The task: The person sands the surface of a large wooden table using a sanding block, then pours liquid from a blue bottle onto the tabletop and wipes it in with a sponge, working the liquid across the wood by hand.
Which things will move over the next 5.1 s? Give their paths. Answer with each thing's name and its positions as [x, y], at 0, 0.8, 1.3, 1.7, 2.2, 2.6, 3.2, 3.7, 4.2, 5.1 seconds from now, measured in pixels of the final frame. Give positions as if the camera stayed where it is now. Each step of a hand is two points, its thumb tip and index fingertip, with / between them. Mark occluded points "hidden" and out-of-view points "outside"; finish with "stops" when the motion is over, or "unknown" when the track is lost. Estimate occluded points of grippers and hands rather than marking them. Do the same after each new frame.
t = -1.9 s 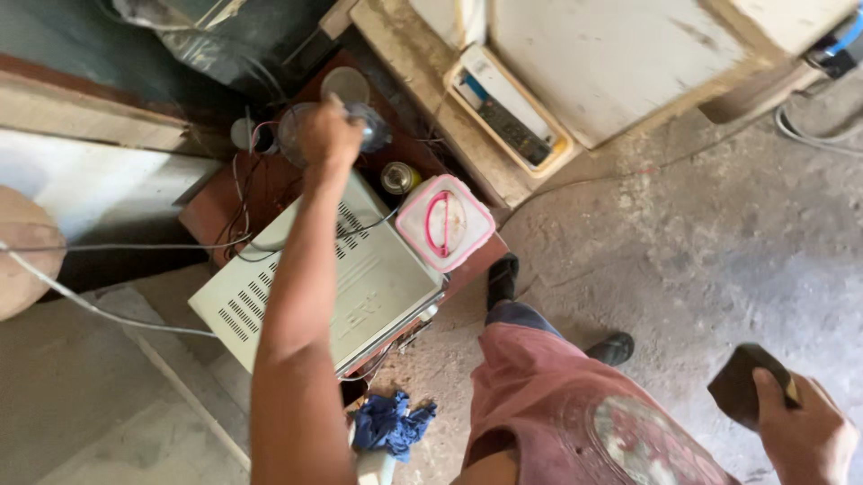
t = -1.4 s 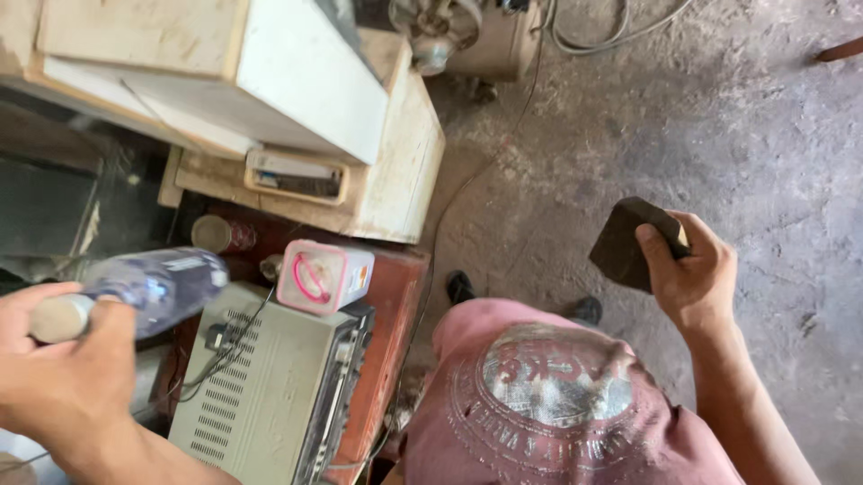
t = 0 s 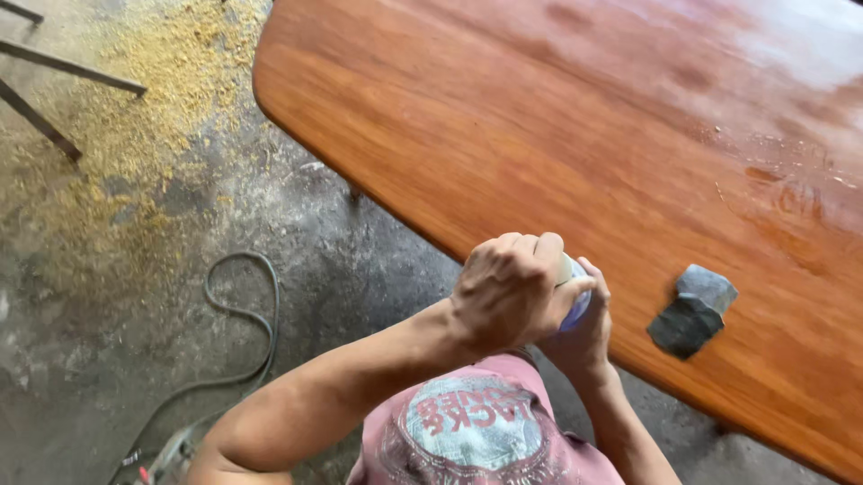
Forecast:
blue glass bottle: [573, 296] [542, 167] [581, 145] [659, 114] [678, 76] [688, 60] [710, 111] [664, 124] [652, 146] [529, 247]
silver bottle cap: [560, 268] [519, 99] [476, 103] [423, 140] [418, 147] [426, 153] [432, 159] [439, 160] [427, 173] [459, 230]
left hand: [592, 288]/[552, 262] [520, 132]/[535, 103] [490, 104]/[470, 104] [436, 143]/[423, 133] [430, 150]/[416, 141] [438, 157]/[424, 148] [443, 163]/[431, 151] [448, 163]/[438, 149] [430, 182]/[430, 159] [468, 236]/[456, 215]
right hand: [520, 314]/[584, 271] [519, 193]/[559, 135] [563, 171]/[608, 118] [641, 139]/[690, 91] [653, 100]/[704, 45] [660, 84]/[716, 25] [683, 135]/[741, 85] [642, 149]/[691, 102] [634, 168]/[676, 121] [512, 269]/[555, 223]

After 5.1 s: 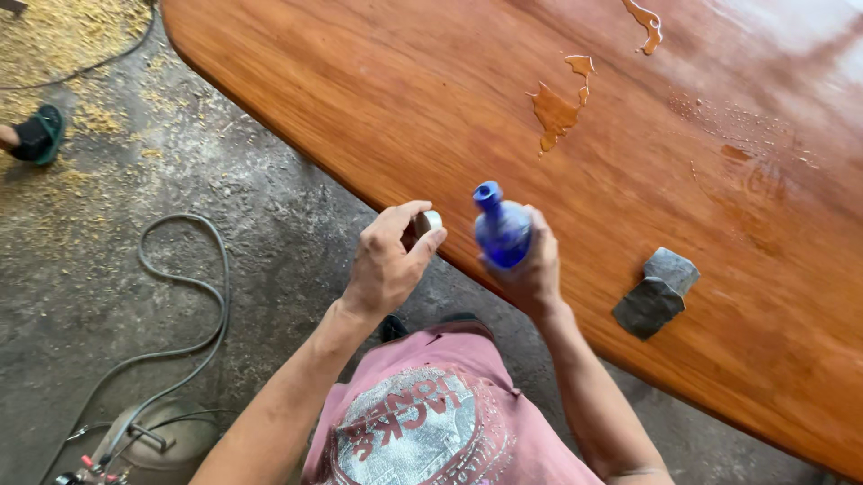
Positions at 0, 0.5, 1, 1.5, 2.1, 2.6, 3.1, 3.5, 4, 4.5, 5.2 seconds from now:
blue glass bottle: [503, 233] [557, 296] [615, 321] [620, 345] [588, 380] outside outside outside hidden hidden hidden
silver bottle cap: [427, 224] [553, 273] [704, 331] [674, 357] [551, 395] outside outside outside hidden hidden hidden
dark sandpaper with yellow-green backing: [647, 309] [647, 309] [647, 309] [647, 309] [641, 318] [638, 330] stops
light grey sandpaper piece: [672, 269] [672, 269] [672, 269] [672, 269] [656, 275] hidden hidden hidden hidden hidden [681, 337]
left hand: [438, 232]/[424, 205] [576, 303]/[607, 275] [738, 359]/[697, 310] [663, 375]/[683, 351] [568, 392]/[551, 381] outside outside outside unknown
right hand: [484, 255]/[532, 209] [540, 320]/[582, 265] [588, 338]/[650, 298] [604, 374]/[635, 309] [652, 295]/[681, 268] unknown

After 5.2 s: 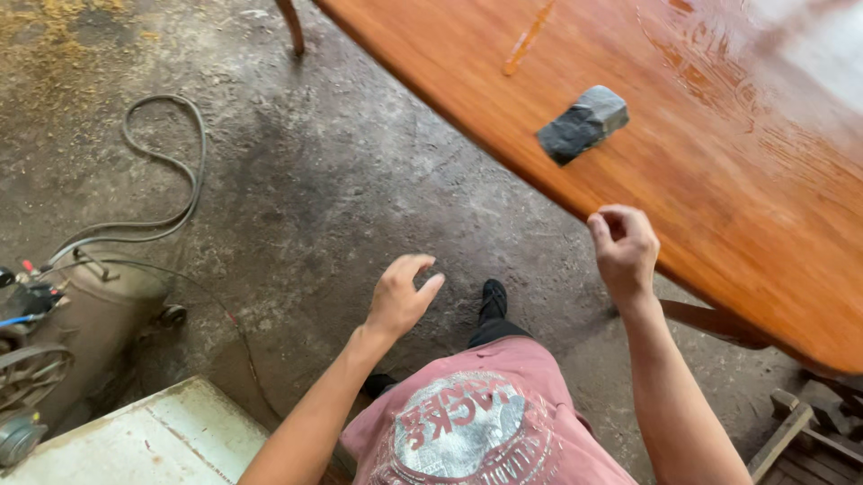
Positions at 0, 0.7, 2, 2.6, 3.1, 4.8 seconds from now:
dark sandpaper with yellow-green backing: [569, 136] [485, 99] [455, 131] [533, 141] [547, 140] [547, 140]
light grey sandpaper piece: [601, 109] [706, 186] [449, 93] [429, 48] [498, 152] outside
left hand: [435, 279]/[427, 263] [472, 122]/[472, 109] [442, 133]/[442, 151] [415, 97]/[432, 91] [474, 177]/[460, 119] outside
right hand: [588, 207]/[599, 203] [700, 217]/[709, 219] [428, 184]/[447, 131] [518, 161]/[561, 134] [547, 212]/[577, 195] outside

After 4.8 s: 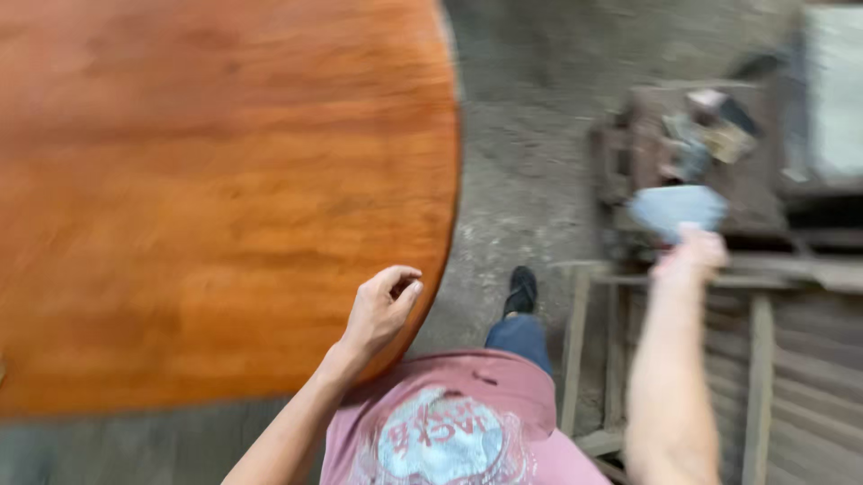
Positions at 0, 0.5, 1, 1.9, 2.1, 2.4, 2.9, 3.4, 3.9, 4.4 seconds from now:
dark sandpaper with yellow-green backing: outside outside outside [104, 285] [64, 269] outside outside [82, 356] outside outside
left hand: [421, 282]/[418, 271] [346, 395]/[329, 382] outside outside outside outside outside outside outside outside
right hand: [682, 226]/[689, 223] [502, 161]/[516, 134] [97, 440]/[48, 421] [120, 297]/[116, 251] [58, 268]/[90, 236] outside outside [75, 320]/[128, 310] outside outside

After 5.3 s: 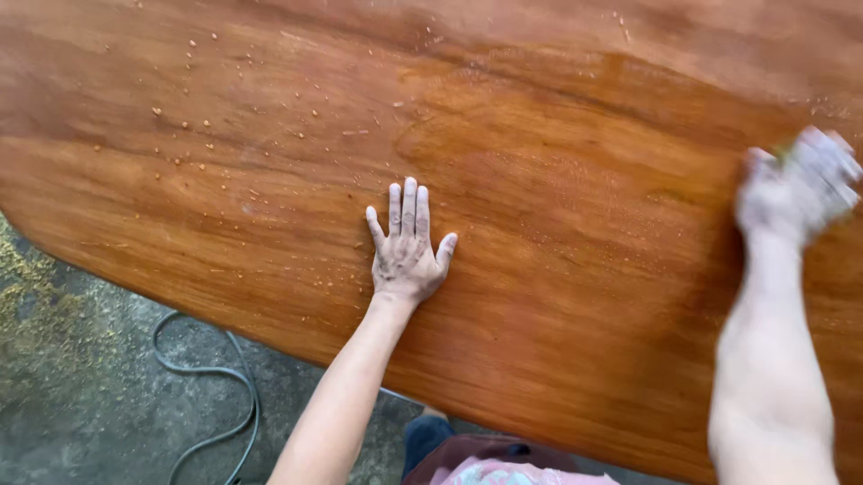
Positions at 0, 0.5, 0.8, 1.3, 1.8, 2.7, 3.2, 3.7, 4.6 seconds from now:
dark sandpaper with yellow-green backing: [805, 162] [595, 39] [844, 229] outside [839, 444] [730, 305] [830, 217] [808, 204] [771, 181]
left hand: [454, 237]/[419, 189] [445, 238]/[411, 190] [438, 236]/[403, 190] [432, 231]/[393, 183] [467, 277]/[433, 227] [688, 239]/[678, 193] [680, 223]/[663, 180] [696, 232]/[665, 185] [691, 232]/[663, 187]
right hand: [751, 130]/[822, 104] [529, 65]/outside [795, 196]/outside outside [783, 417]/[843, 404] [702, 332]/[743, 277] [784, 213]/[844, 175] unknown

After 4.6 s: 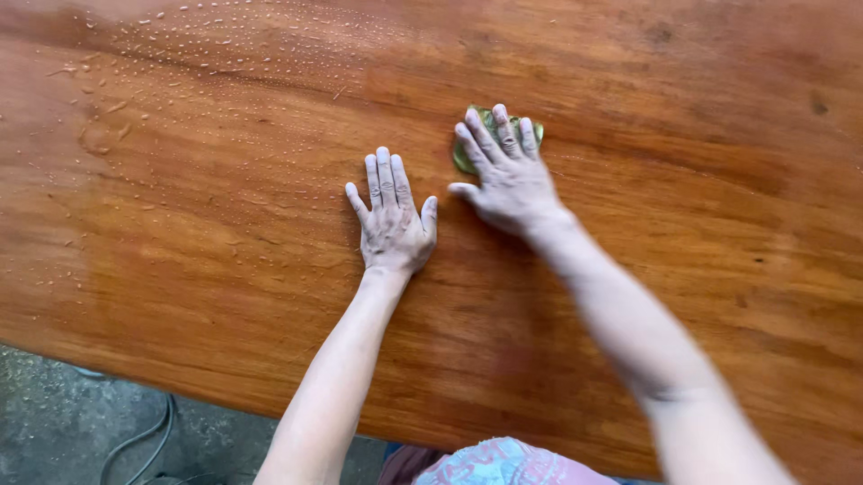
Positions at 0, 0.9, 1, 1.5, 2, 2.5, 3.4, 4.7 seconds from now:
dark sandpaper with yellow-green backing: [495, 140] [475, 123] [418, 84] [783, 171] outside [746, 437] [620, 44] hidden
left hand: [434, 199]/[391, 156] [441, 200]/[388, 156] [439, 200]/[386, 156] [425, 201]/[377, 155] [427, 196]/[371, 151] [422, 195]/[387, 147] [537, 162]/[500, 107] [564, 148]/[520, 94]
right hand: [482, 191]/[495, 128] [436, 150]/[457, 82] [393, 117]/[400, 50] [721, 182]/[783, 162] [836, 345]/outside [690, 407]/[752, 398] [587, 64]/[634, 7] unknown

